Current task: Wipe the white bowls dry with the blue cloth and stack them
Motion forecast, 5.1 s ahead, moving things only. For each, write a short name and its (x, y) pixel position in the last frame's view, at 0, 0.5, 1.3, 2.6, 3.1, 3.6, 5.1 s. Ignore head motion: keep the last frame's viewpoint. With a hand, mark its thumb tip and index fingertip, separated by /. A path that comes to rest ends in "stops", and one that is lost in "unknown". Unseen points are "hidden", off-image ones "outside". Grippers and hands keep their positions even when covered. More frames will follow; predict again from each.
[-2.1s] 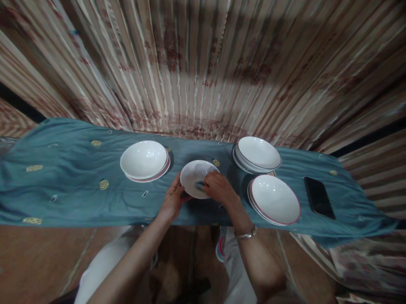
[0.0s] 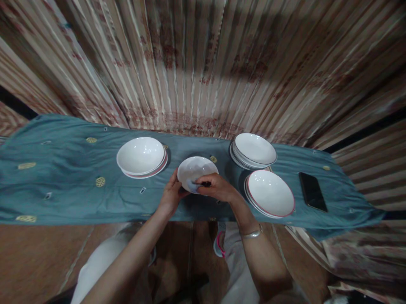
light blue cloth: (196, 186) (216, 171) (221, 164) (205, 158) (207, 164) (207, 170) (185, 179)
white bowl with red flowers: (197, 175) (198, 175) (197, 173) (193, 176) stops
left hand: (186, 180)/(180, 167) (193, 184)/(182, 165) (199, 183)/(203, 183) (183, 172)/(188, 168) (178, 171)/(184, 165) (176, 172)/(181, 166) (170, 174)/(186, 169)
right hand: (196, 191)/(194, 193) (215, 173)/(213, 174) (222, 170)/(217, 166) (208, 164)/(202, 156) (208, 168)/(205, 162) (204, 177)/(205, 168) (185, 197)/(176, 187)

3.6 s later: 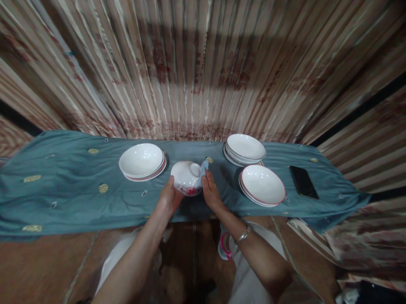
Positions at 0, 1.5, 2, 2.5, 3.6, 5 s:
light blue cloth: (204, 170) (184, 179) (182, 170) (189, 162) (205, 167) (182, 186)
right hand: (202, 176)/(202, 169) (185, 196)/(176, 187) (183, 183)/(177, 173) (193, 168)/(187, 162) (207, 173)/(202, 170) (188, 195)/(181, 187)

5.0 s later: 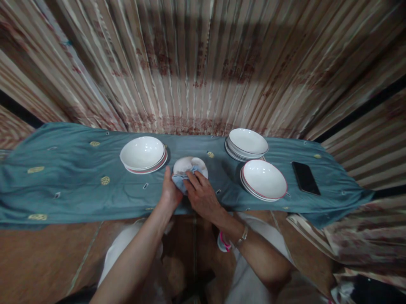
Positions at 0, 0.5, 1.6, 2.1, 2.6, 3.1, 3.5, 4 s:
light blue cloth: (183, 179) (179, 168) (176, 158) (187, 155) (197, 157) (206, 160) (207, 168) (198, 174)
right hand: (188, 189)/(182, 180) (176, 182)/(174, 173) (180, 158)/(181, 163) (189, 151)/(187, 160) (201, 154)/(195, 160) (208, 165)/(203, 165) (208, 173)/(206, 176) (198, 181)/(199, 180)

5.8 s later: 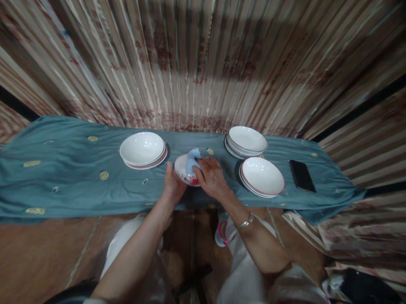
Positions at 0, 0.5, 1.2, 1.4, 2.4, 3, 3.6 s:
light blue cloth: (193, 160) (186, 162) (196, 155) (198, 157) (206, 156) (210, 159) (217, 158)
white bowl with red flowers: (190, 170) (190, 170) (190, 170) (190, 170) (192, 162) (193, 161) (201, 168)
left hand: (170, 160)/(188, 157) (171, 159)/(187, 156) (171, 159)/(187, 156) (171, 159)/(188, 157) (198, 167)/(193, 159) (195, 176)/(199, 167) (198, 183)/(206, 184)
right hand: (193, 168)/(193, 163) (188, 169)/(187, 158) (194, 162)/(198, 158) (197, 165)/(200, 165) (208, 158)/(207, 166) (212, 158)/(209, 154) (220, 159)/(218, 158)

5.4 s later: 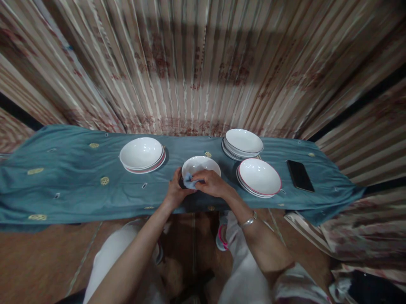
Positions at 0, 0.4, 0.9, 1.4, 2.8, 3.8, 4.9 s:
light blue cloth: (189, 182) (208, 177) (216, 178) (222, 182) (297, 191) (288, 192) (164, 171)
white bowl with red flowers: (201, 171) (201, 172) (201, 172) (199, 171) (261, 172) (260, 172) (262, 176)
left hand: (196, 188)/(183, 167) (197, 188)/(186, 167) (196, 187)/(186, 168) (194, 186)/(185, 166) (255, 188)/(244, 164) (257, 190)/(239, 162) (134, 163)/(115, 152)
right hand: (196, 184)/(188, 185) (215, 179)/(208, 179) (221, 172)/(220, 171) (220, 170)/(216, 175) (293, 181)/(282, 179) (288, 181)/(279, 176) (163, 161)/(161, 149)

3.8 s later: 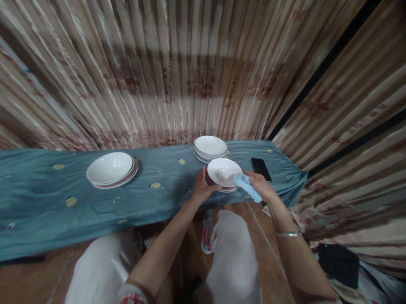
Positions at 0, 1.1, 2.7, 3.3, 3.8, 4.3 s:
light blue cloth: (246, 186) (137, 183) (152, 179) (180, 191) (181, 194) (173, 172)
white bowl: (110, 168) (111, 170) (120, 161) (157, 173) (159, 180) (160, 180)
left hand: (222, 188)/(207, 166) (104, 180)/(82, 172) (114, 177)/(97, 164) (151, 186)/(143, 173) (153, 192)/(146, 179) (153, 190)/(147, 178)
right hand: (244, 177)/(240, 174) (134, 175)/(133, 163) (146, 169)/(145, 157) (176, 179)/(175, 170) (179, 184)/(176, 179) (176, 172)/(174, 168)

